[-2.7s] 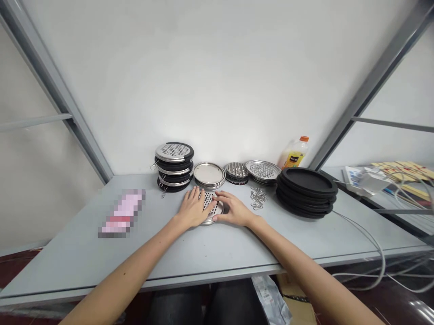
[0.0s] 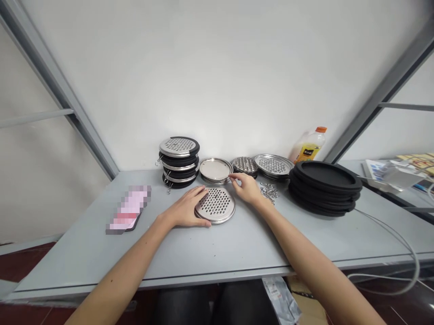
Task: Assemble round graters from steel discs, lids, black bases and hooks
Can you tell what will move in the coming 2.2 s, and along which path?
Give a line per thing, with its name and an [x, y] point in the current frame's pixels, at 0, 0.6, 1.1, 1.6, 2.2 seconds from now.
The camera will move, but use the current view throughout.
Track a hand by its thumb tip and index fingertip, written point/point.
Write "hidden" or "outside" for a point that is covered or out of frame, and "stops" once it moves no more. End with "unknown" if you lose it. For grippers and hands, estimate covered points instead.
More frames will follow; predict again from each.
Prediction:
black round base: [328, 176] [328, 176] [324, 176] [325, 177] [296, 174]
right hand: [232, 179]/[228, 176] [241, 179]/[236, 177] [311, 187]/[313, 180] [305, 185]/[311, 178] [288, 183]/[290, 171]

